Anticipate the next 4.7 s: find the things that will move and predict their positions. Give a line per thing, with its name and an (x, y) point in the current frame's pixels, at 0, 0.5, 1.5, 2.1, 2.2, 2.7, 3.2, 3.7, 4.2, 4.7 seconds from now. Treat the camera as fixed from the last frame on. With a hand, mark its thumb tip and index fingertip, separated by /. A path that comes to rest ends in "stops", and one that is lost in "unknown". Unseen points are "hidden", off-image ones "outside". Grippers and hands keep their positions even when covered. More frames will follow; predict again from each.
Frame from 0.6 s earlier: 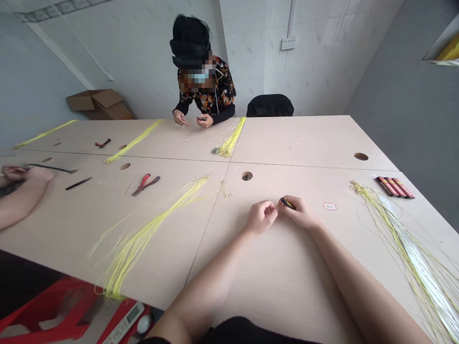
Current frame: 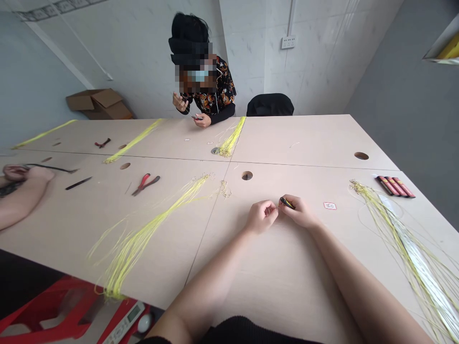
thin yellow cord with metal ring: (278, 206) (278, 206) (278, 207) (279, 207) (279, 207) (278, 204) (270, 196) (272, 201) stops
left hand: (276, 210)/(275, 215) (276, 210)/(275, 215) (276, 211)/(276, 216) (277, 211)/(276, 215) (277, 211)/(276, 215) (276, 207)/(273, 212) (270, 199)/(268, 206) (272, 204)/(269, 211) stops
right hand: (282, 207)/(282, 210) (282, 207)/(282, 209) (282, 207)/(283, 210) (282, 207)/(283, 210) (282, 207)/(283, 210) (283, 203)/(284, 207) (282, 198)/(288, 206) (276, 200)/(277, 201) stops

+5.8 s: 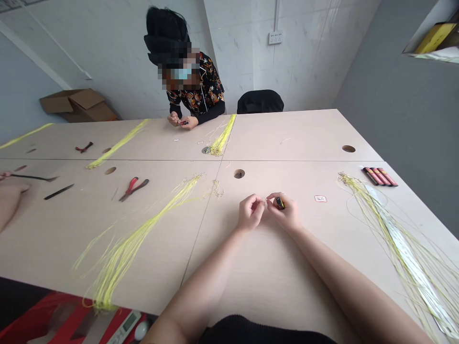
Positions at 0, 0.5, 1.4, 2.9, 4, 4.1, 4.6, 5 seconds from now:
black and yellow lighter: (279, 204) (278, 203) (277, 203) (277, 203) (285, 195) (280, 198) stops

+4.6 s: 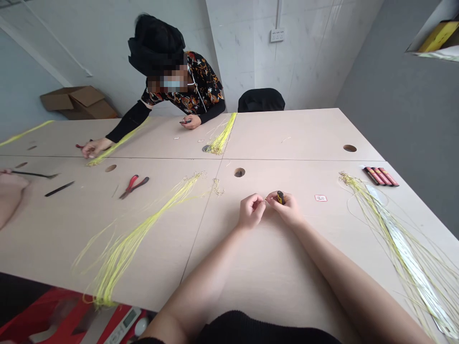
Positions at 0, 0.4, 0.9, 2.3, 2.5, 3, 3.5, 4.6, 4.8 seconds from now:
right hand: (267, 199)/(266, 203) (266, 198)/(266, 203) (269, 197)/(268, 202) (278, 187)/(277, 204) (275, 189)/(275, 205) (273, 197)/(276, 210) (276, 193)/(278, 206) (273, 200)/(276, 211) (273, 198)/(276, 210)

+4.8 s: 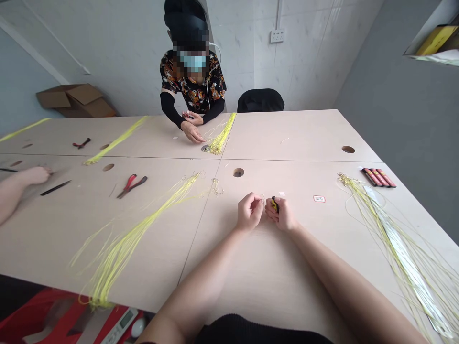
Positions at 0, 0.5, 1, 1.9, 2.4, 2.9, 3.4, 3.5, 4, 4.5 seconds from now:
black and yellow lighter: (275, 204) (272, 205) (270, 206) (280, 197) stops
right hand: (272, 199)/(275, 210) (269, 201)/(272, 211) (266, 200)/(271, 212) (266, 198)/(264, 197) (266, 197)/(268, 201) stops

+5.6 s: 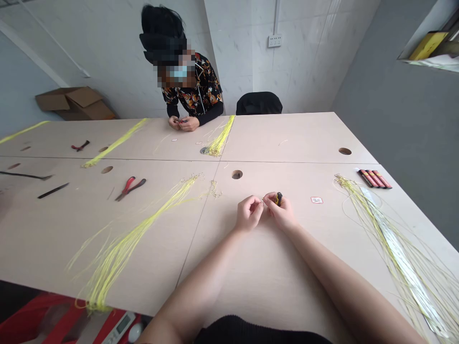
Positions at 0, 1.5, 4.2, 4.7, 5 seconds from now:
black and yellow lighter: (278, 199) (274, 208) hidden hidden outside
thin yellow cord with metal ring: (263, 200) (260, 211) hidden hidden outside
left hand: (263, 202)/(259, 210) (248, 195)/(252, 196) (252, 196)/(257, 206) stops
right hand: (264, 198)/(264, 202) (266, 218)/(266, 223) unknown

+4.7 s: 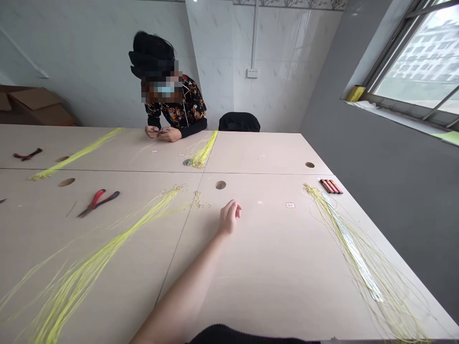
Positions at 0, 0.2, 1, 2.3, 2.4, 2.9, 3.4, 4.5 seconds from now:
black and yellow lighter: hidden (404, 203) (314, 192) (272, 204) stops
thin yellow cord with metal ring: hidden (379, 197) (308, 188) hidden hidden hidden hidden hidden
left hand: (235, 203)/(240, 212) (236, 203)/(240, 212) (238, 203)/(241, 212) (223, 198)/(226, 205) (215, 195)/(217, 200) (204, 202)/(208, 204) (204, 203)/(207, 206) (245, 214)/(250, 213)

